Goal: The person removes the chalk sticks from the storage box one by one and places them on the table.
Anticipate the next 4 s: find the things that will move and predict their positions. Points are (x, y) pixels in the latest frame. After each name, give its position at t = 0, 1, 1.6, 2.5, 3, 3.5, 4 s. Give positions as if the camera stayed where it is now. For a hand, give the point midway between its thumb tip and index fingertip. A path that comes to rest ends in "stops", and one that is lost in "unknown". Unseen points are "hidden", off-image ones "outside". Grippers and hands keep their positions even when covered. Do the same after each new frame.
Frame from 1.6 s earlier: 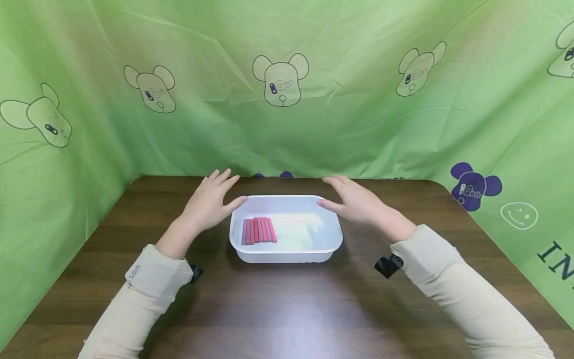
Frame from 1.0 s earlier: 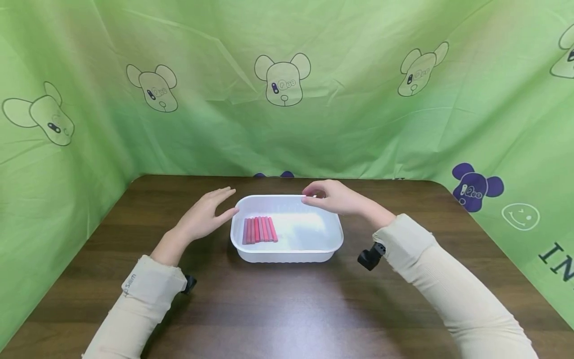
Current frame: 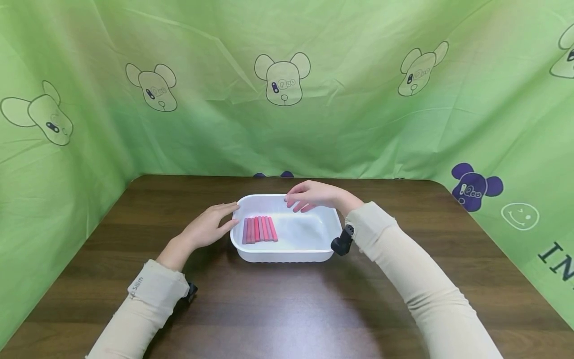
light pink chalk stick: (274, 228) (274, 228) (274, 228) (273, 229) (274, 226) (278, 222) (285, 214)
right hand: (301, 201) (288, 211) (288, 225) (288, 229) (291, 227) (296, 222) (301, 215)

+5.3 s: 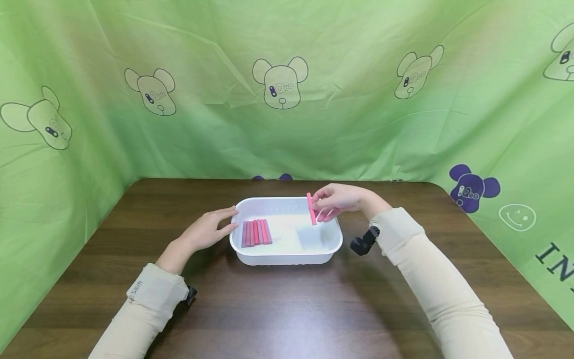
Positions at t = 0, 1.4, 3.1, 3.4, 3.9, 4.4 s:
light pink chalk stick: (311, 208) (348, 216) (347, 231) (345, 231) (339, 223) (339, 223)
right hand: (327, 209) (363, 217) (361, 231) (361, 231) (362, 228) (361, 216)

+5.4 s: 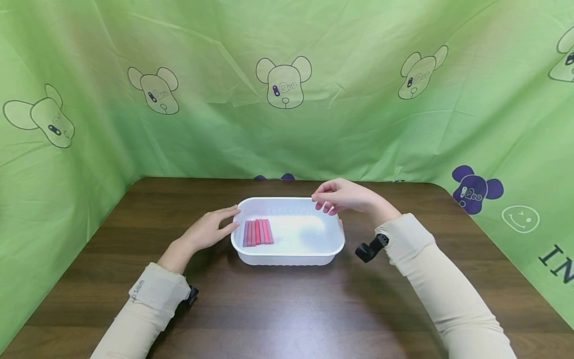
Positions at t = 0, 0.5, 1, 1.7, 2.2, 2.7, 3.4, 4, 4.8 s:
lilac-pink chalk stick: (270, 231) (270, 231) (270, 231) (270, 231) (270, 231) (270, 232) (270, 229) (275, 222) (288, 215)
right hand: (328, 200) (306, 204) (295, 209) (290, 217) (287, 228) (284, 230) (287, 228) (292, 221) (303, 213)

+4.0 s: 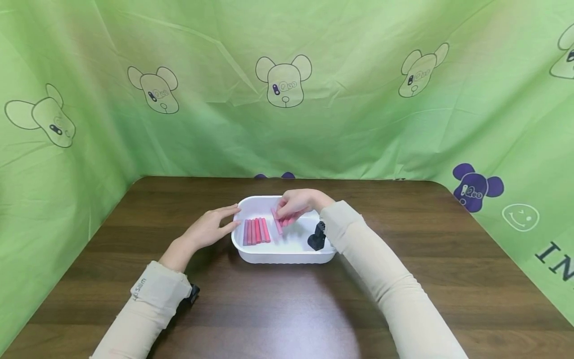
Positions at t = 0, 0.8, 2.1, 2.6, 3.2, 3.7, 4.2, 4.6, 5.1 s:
lilac-pink chalk stick: (276, 221) (289, 214) (320, 211) (331, 215) (345, 217) (350, 223) (350, 227) stops
right hand: (293, 220) (304, 212) (335, 211) (346, 214) (360, 216) (365, 222) (366, 227) stops

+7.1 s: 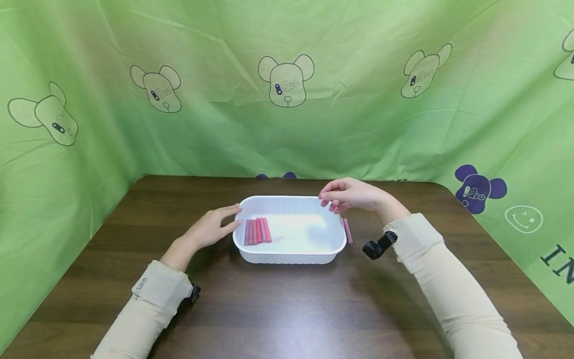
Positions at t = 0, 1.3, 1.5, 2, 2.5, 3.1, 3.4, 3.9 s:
right hand: (336, 198) (298, 206) (295, 209) (288, 216) (284, 226) (283, 228) (283, 228) (289, 224)

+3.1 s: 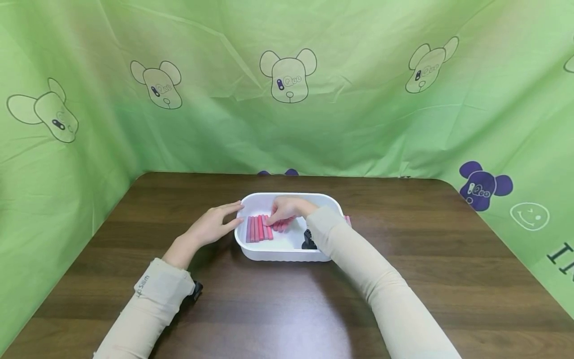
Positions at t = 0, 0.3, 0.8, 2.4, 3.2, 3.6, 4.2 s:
bright pink chalk stick: (269, 228) (271, 228) (275, 223) (302, 209) (321, 208) (327, 209) (341, 210)
right hand: (285, 226) (285, 226) (291, 222) (317, 207) (336, 207) (342, 207) (356, 208)

